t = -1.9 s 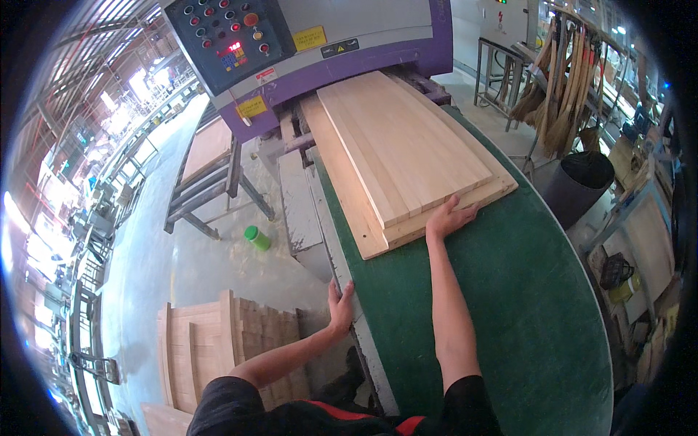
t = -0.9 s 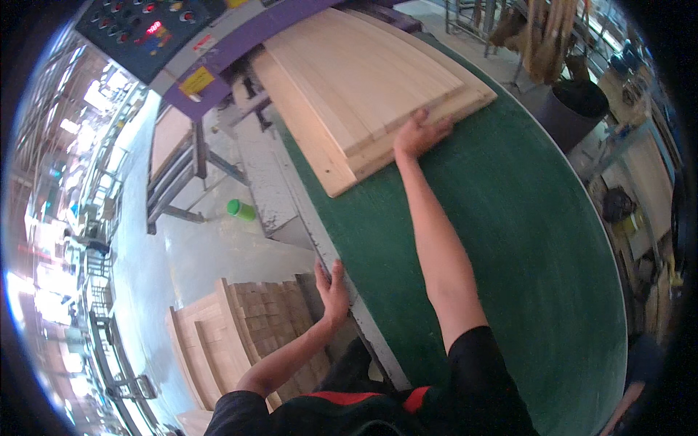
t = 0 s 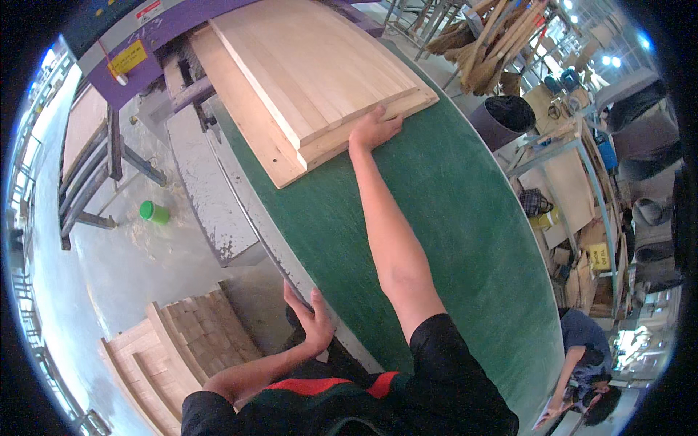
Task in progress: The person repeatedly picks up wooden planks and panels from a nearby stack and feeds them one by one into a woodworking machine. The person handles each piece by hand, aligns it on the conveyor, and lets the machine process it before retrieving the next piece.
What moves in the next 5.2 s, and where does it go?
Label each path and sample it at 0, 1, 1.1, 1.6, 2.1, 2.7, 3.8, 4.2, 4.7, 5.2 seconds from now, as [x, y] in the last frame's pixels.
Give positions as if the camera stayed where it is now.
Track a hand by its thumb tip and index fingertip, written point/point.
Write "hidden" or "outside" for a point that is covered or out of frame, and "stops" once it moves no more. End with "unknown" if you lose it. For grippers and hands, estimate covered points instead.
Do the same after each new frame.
batch of wooden planks laid side by side: [314, 65] [298, 48] [296, 48] [290, 41] [267, 30] stops
wooden carrier board with end stop: [267, 114] [253, 92] [248, 89] [249, 80] [246, 61] stops
wooden carrier board with black strip: [85, 129] [85, 129] [85, 129] [85, 129] [85, 129] [85, 129] [77, 125] [78, 130] [78, 167] [84, 201]
left hand: [314, 292]/[289, 279] [317, 293]/[288, 282] [316, 292]/[289, 280] [310, 280]/[292, 270] [219, 324]/[219, 322] [161, 315]/[155, 312] [161, 309]/[168, 315] [165, 306]/[171, 312] [148, 328]/[151, 329] [128, 307]/[133, 306]
right hand: [385, 106]/[402, 115] [364, 84]/[379, 95] [359, 82]/[376, 93] [330, 84]/[344, 98] [235, 148]/[229, 147] [126, 247]/[132, 247] [92, 149]/[91, 135] [92, 154]/[94, 142] [104, 185]/[102, 183] [122, 230]/[114, 226]

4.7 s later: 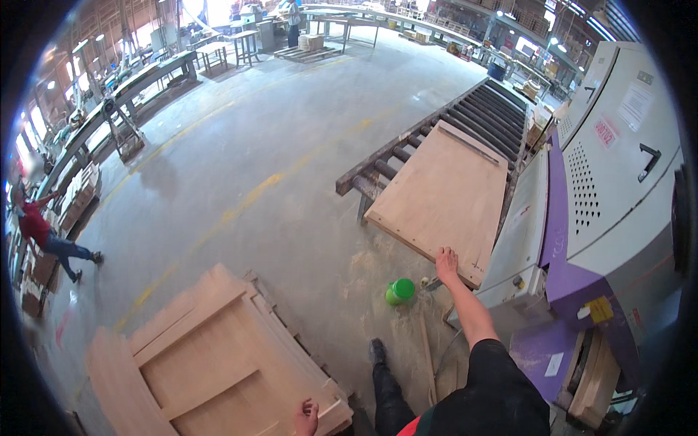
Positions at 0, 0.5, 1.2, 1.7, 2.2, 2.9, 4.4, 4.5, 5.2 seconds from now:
wooden carrier board with black strip: [447, 196] [422, 237] [410, 305] [428, 330] [475, 325] [494, 248] [434, 254] [435, 257] [440, 323]
left hand: [317, 407]/[311, 401] [333, 382]/[331, 376] [367, 380]/[363, 389] [403, 426]/[403, 412] [360, 377]/[375, 366] [385, 195]/[409, 189] [433, 183]/[422, 186] [434, 182]/[422, 187] [485, 231]/[468, 232]
right hand: [442, 259]/[443, 253] [406, 319]/[409, 306] [409, 417]/[414, 415] [446, 412]/[441, 406] [517, 408]/[509, 402] [637, 332]/[626, 304] [399, 416]/[385, 425] [391, 415]/[377, 423] outside

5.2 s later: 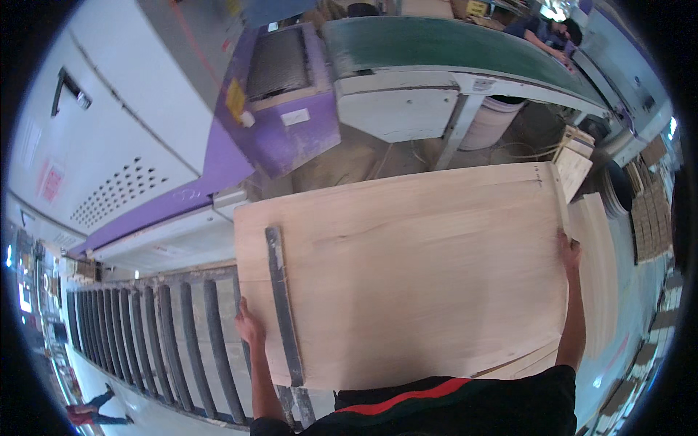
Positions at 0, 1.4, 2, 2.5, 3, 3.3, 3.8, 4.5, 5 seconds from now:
wooden carrier board with black strip: [409, 278] [481, 80] [484, 68] [481, 64] [475, 56] [486, 34] [492, 40] [480, 53] [491, 64]
left hand: [245, 295]/[255, 308] [322, 69]/[323, 75] [356, 59]/[351, 66] [369, 46]/[364, 52] [420, 17]/[411, 10] [444, 62]/[434, 52] [432, 61]/[425, 52] [561, 157]/[559, 162] [594, 230]/[597, 236]
right hand: [564, 237]/[568, 241] [554, 118]/[564, 128] [528, 61]/[530, 63] [525, 59]/[526, 61] [547, 77]/[553, 81] [547, 77]/[553, 80] [537, 70]/[542, 75] [500, 70]/[495, 65] [570, 211]/[559, 220]

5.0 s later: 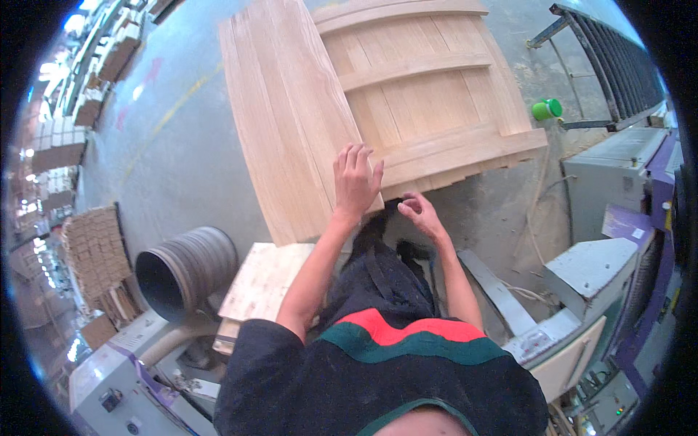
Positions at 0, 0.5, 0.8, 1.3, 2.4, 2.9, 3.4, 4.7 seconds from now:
bundle of long wooden planks: [333, 104] [323, 108] [321, 110] [319, 99] [323, 75] [328, 82] [331, 85] [357, 111]
left hand: [381, 162]/[370, 151] [355, 150]/[347, 130] [355, 151]/[348, 131] [356, 151]/[348, 131] [377, 145]/[362, 124] [375, 217]/[371, 213] [362, 197]/[370, 202] [382, 207]/[386, 203]
right hand: [402, 208]/[407, 195] [378, 193]/[371, 197] [376, 195]/[368, 196] [377, 200]/[369, 203] [399, 176]/[383, 192] [382, 183]/[384, 167] [379, 183]/[379, 177] [405, 226]/[406, 212]

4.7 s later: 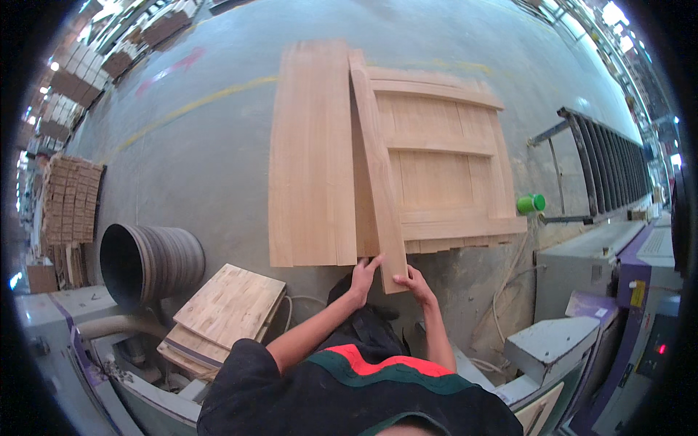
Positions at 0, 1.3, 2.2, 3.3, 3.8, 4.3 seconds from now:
bundle of long wooden planks: [377, 169] [533, 356] outside outside outside outside
left hand: [381, 256]/[383, 255] [521, 337]/[528, 360] outside [542, 422]/[548, 413] [537, 422]/[546, 414] [543, 429]/[543, 424]
right hand: [396, 278]/[396, 268] outside outside outside outside outside

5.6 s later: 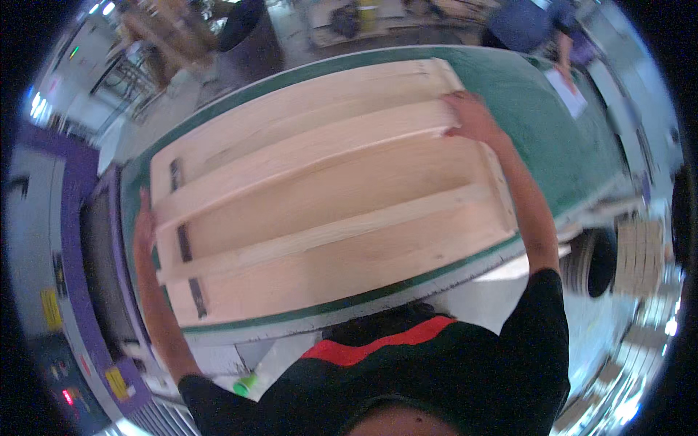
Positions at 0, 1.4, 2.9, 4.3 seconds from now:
bundle of long wooden planks: [305, 153] [307, 139] stops
long wooden plank: [322, 234] [323, 161] [317, 256] hidden
left hand: [143, 193]/[164, 199] [156, 201]/[154, 191] [280, 392]/[276, 388] [459, 431]/[456, 432]
right hand: [452, 134]/[445, 94] [438, 160]/[447, 141] [367, 336]/[349, 330] [416, 389]/[402, 396]

